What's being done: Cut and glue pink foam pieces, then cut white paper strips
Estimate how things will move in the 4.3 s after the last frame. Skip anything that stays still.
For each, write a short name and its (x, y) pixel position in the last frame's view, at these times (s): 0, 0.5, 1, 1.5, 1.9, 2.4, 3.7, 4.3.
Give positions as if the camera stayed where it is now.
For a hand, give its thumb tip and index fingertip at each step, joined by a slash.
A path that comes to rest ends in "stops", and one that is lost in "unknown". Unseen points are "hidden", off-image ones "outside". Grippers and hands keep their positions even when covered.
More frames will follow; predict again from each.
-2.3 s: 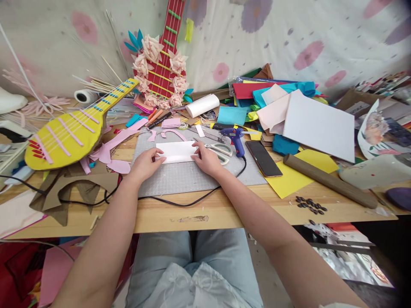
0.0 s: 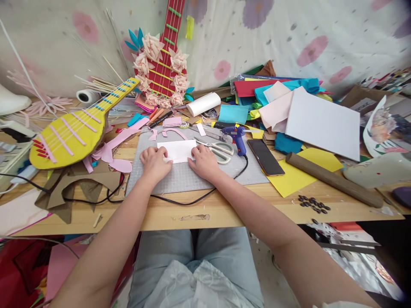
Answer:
left hand: (171, 161)/(167, 157) (150, 156)/(153, 152) (173, 156)/(175, 154) (169, 159)/(171, 157) (169, 160)/(170, 158) (174, 160)/(176, 161) (170, 161)/(172, 160) (155, 156)/(156, 151)
right hand: (189, 158)/(193, 155) (190, 158)/(193, 155) (195, 153)/(194, 151) (196, 153)/(194, 146) (194, 154)/(191, 147) (193, 155)/(190, 154) (190, 158)/(185, 156) (189, 158)/(184, 156)

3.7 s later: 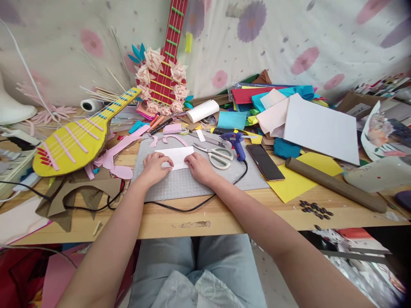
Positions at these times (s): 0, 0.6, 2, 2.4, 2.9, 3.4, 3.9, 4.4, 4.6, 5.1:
white paper sheet: (175, 157) (174, 159) (176, 156) (177, 159) (179, 160) (178, 162) (160, 145) (152, 155) stops
white-handled scissors: (215, 155) (215, 155) (215, 155) (211, 151) (211, 150) (211, 151) (211, 151) (206, 145) (206, 146) (193, 167)
left hand: (170, 167)/(172, 166) (155, 162)/(156, 158) (182, 163)/(179, 158) (186, 163)/(180, 144) (183, 169)/(179, 155) (182, 169)/(181, 159) (168, 141)/(163, 135) (150, 147)/(147, 142) (148, 146)/(145, 141) (146, 146)/(145, 142)
right hand: (189, 164)/(185, 162) (189, 164)/(184, 162) (190, 162)/(187, 156) (212, 153)/(209, 147) (213, 153)/(211, 149) (214, 155)/(212, 148) (215, 156)/(217, 151) (205, 149)/(207, 146) (202, 143)/(200, 153) (191, 158)/(192, 183)

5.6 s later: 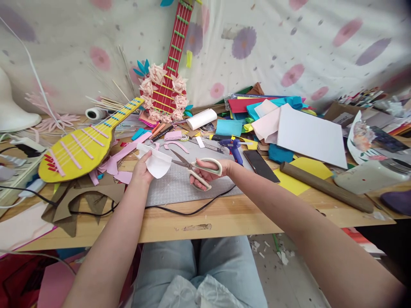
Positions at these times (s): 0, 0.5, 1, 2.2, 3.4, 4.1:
white paper sheet: (156, 161) (159, 161) (159, 160) (164, 162) (166, 163) (169, 163)
left hand: (152, 152)/(151, 148) (154, 152)/(153, 148) (155, 152)/(154, 148) (162, 154)/(160, 148) (163, 154)/(160, 150) (168, 155)/(164, 149)

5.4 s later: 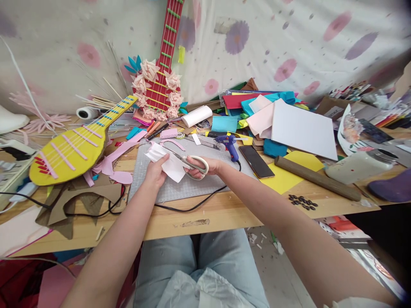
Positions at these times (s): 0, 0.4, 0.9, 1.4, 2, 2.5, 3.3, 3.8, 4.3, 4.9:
white paper sheet: (168, 162) (169, 163) (170, 164) (170, 163) (170, 164) (174, 164) (132, 165) stops
white-handled scissors: (187, 163) (188, 162) (185, 161) (183, 152) (207, 148) (217, 153) stops
white paper strip: hidden hidden hidden hidden (183, 170) (188, 170) (189, 163) (189, 160) (190, 157) (190, 157)
left hand: (169, 155)/(164, 148) (172, 156)/(167, 148) (174, 156)/(168, 148) (174, 156)/(170, 152) (175, 158)/(166, 151) (177, 156)/(168, 151) (195, 164)/(191, 152) (191, 159)/(191, 159) (191, 163)/(188, 159) (189, 164)/(181, 154)
right hand: (186, 157)/(188, 171) (186, 155)/(189, 171) (183, 154)/(187, 168) (179, 149)/(182, 165) (208, 155)/(212, 151) (181, 165)/(184, 157) (189, 159)/(191, 152) (190, 150)/(194, 146) (187, 160)/(191, 153) (189, 156)/(196, 150)

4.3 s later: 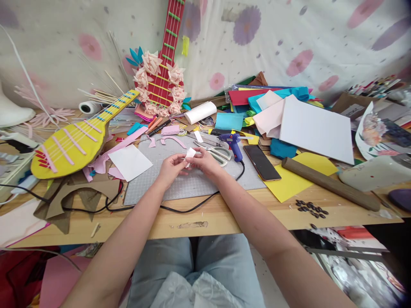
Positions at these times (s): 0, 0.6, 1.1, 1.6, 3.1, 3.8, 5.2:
white-handled scissors: (217, 153) (217, 153) (217, 153) (217, 153) (217, 153) (211, 151) (191, 154)
white paper strip: (190, 156) (191, 155) (190, 157) (190, 157) (189, 158) (168, 145) (171, 148)
left hand: (190, 161)/(188, 157) (189, 162)/(182, 152) (187, 161)/(180, 152) (186, 160)/(181, 152) (185, 161)/(179, 154) (160, 154)/(159, 150) (165, 156)/(162, 153)
right hand: (187, 159)/(191, 151) (189, 154)/(197, 148) (189, 154)/(197, 147) (189, 154)/(198, 148) (194, 150)/(203, 147) (213, 156)/(212, 153) (201, 140)/(184, 163)

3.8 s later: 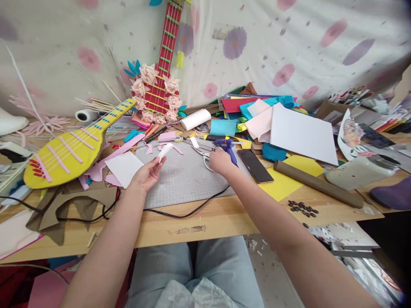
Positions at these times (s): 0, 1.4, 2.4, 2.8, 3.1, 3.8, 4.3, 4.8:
white-handled scissors: (206, 157) (187, 159) (202, 155) (211, 153) (209, 154) stops
white paper strip: (165, 151) (168, 154) (172, 154) (174, 147) (175, 143) (183, 144) stops
short white paper strip: hidden hidden hidden hidden hidden (176, 138) (171, 139) (185, 138)
left hand: (158, 161)/(157, 157) (162, 162)/(160, 159) (171, 154)/(164, 152) unknown
right hand: (208, 161)/(207, 158) (197, 146)/(181, 169) (200, 158)/(206, 160) (206, 155)/(209, 159) (205, 157)/(208, 160) stops

